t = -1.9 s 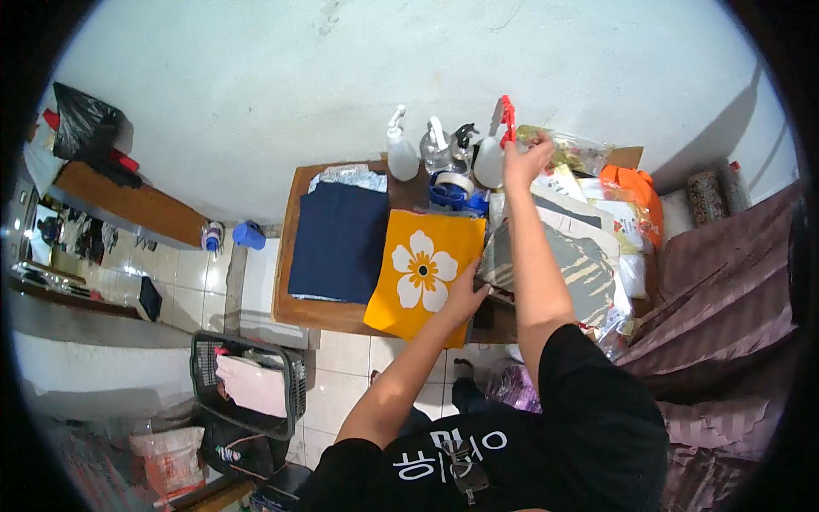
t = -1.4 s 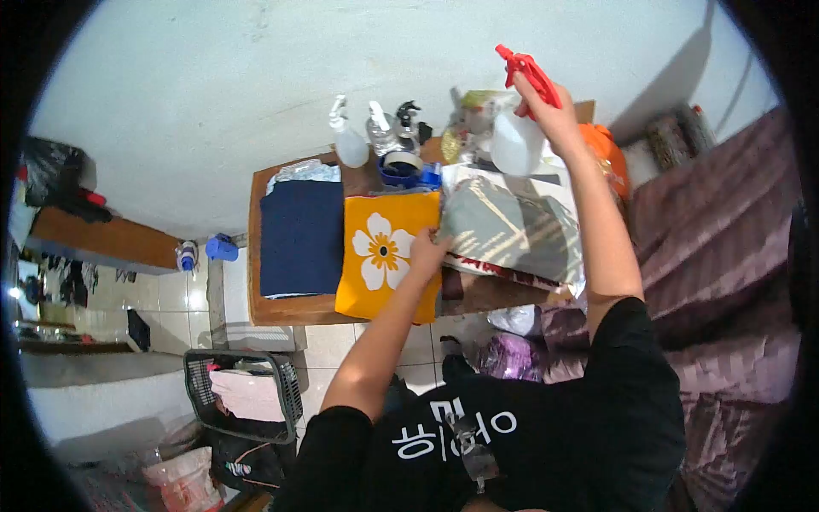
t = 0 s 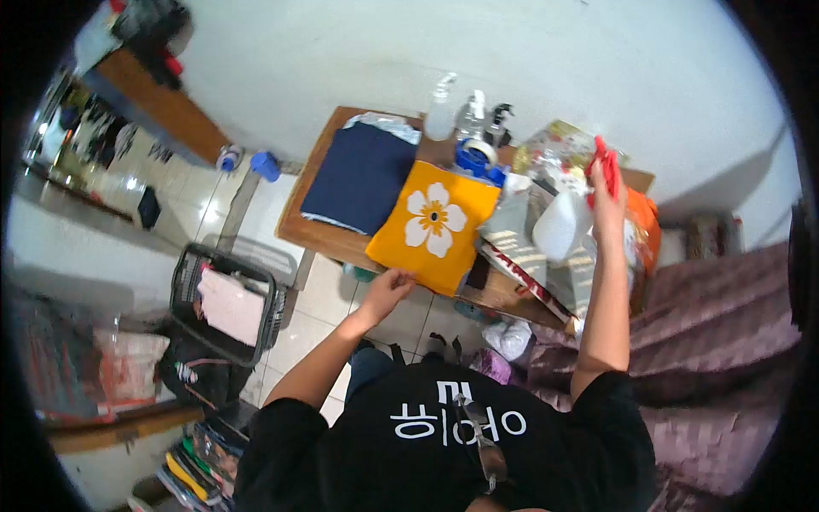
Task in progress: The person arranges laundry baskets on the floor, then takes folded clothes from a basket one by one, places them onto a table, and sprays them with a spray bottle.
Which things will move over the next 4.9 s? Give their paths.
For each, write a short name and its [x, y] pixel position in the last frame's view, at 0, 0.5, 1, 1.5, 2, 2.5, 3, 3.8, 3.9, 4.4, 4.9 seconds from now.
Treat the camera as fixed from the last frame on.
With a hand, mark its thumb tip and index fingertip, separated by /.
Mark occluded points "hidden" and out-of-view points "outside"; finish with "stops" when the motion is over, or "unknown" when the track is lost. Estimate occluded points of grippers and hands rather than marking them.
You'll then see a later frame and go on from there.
white spray bottle with red trigger: [569, 214] [517, 138] stops
folded pale pink jacket: [232, 306] [232, 306] [232, 306] [229, 305] [234, 306] [215, 308] [210, 238] [364, 167] stops
left hand: [411, 287]/[413, 277] [330, 405]/[328, 399] [259, 347]/[258, 343] [234, 331]/[233, 336] [233, 331]/[241, 340] [204, 332]/[211, 329] [180, 283]/[186, 269] [322, 171]/[325, 165] [325, 168]/[326, 162] [320, 168]/[313, 158] [312, 182]/[305, 173]
right hand: [595, 166]/[592, 163] [525, 113]/[535, 106] [310, 215]/[306, 211] [242, 304]/[245, 292] [233, 301]/[238, 290] [211, 299]/[216, 296] [209, 252]/[211, 241] [369, 180]/[388, 178] [373, 182]/[389, 176] [371, 193]/[396, 179] [395, 202]/[412, 182]

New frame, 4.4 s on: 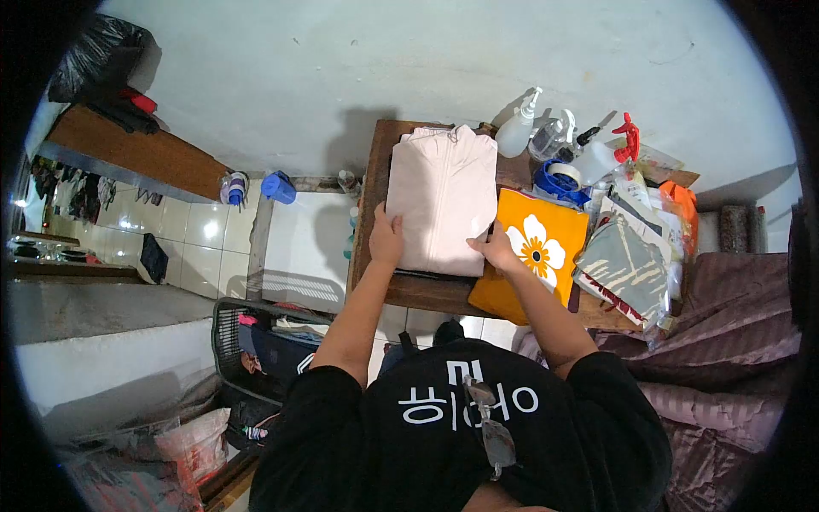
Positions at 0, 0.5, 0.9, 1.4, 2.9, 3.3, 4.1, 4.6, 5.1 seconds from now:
white spray bottle with red trigger: [601, 157] [601, 157] [604, 160] [607, 156] [544, 291] [552, 288] [560, 290] [565, 278] [614, 227]
left hand: [399, 217]/[383, 203] [393, 236]/[377, 224] [386, 257]/[378, 253] [393, 268]/[381, 256] [395, 403]/[392, 403] [390, 384]/[386, 382] [385, 378]/[382, 375] [376, 366]/[374, 362] [352, 342]/[350, 333]
right hand: [469, 241]/[488, 217] [499, 249]/[509, 221] [619, 162]/[635, 153] [613, 139]/[617, 138] [498, 258]/[501, 256] [504, 257]/[510, 253] [511, 258]/[514, 251] [517, 256]/[524, 249] [623, 157]/[618, 166]

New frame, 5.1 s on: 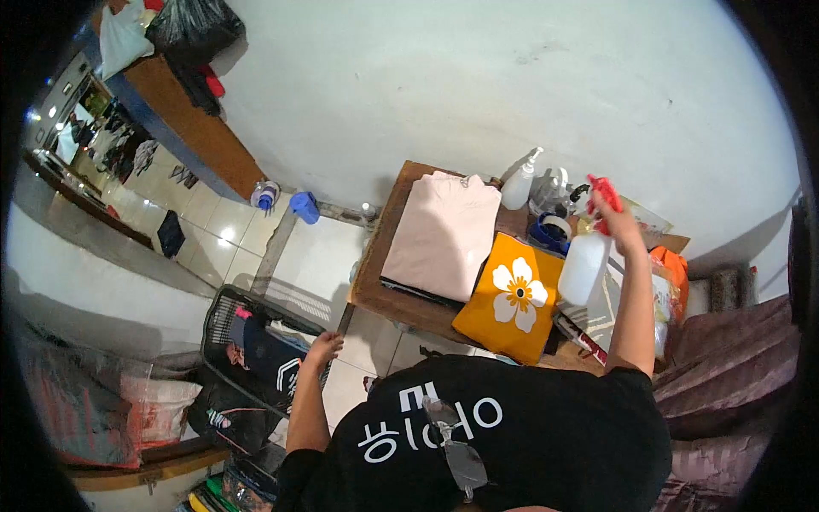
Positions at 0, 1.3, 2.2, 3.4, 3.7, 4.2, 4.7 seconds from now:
white spray bottle with red trigger: [586, 256] [589, 216] stops
left hand: [340, 340]/[340, 334] [294, 397]/[291, 395] [284, 380]/[285, 387] [261, 377]/[261, 375] [280, 384]/[271, 385] [291, 388]/[286, 394] [277, 388]/[280, 390]
right hand: [594, 195]/[593, 206] [301, 328]/[295, 326] [298, 360]/[301, 347] [279, 358]/[282, 350] [291, 353]/[288, 341] [297, 370]/[302, 357] [298, 366]/[301, 359]

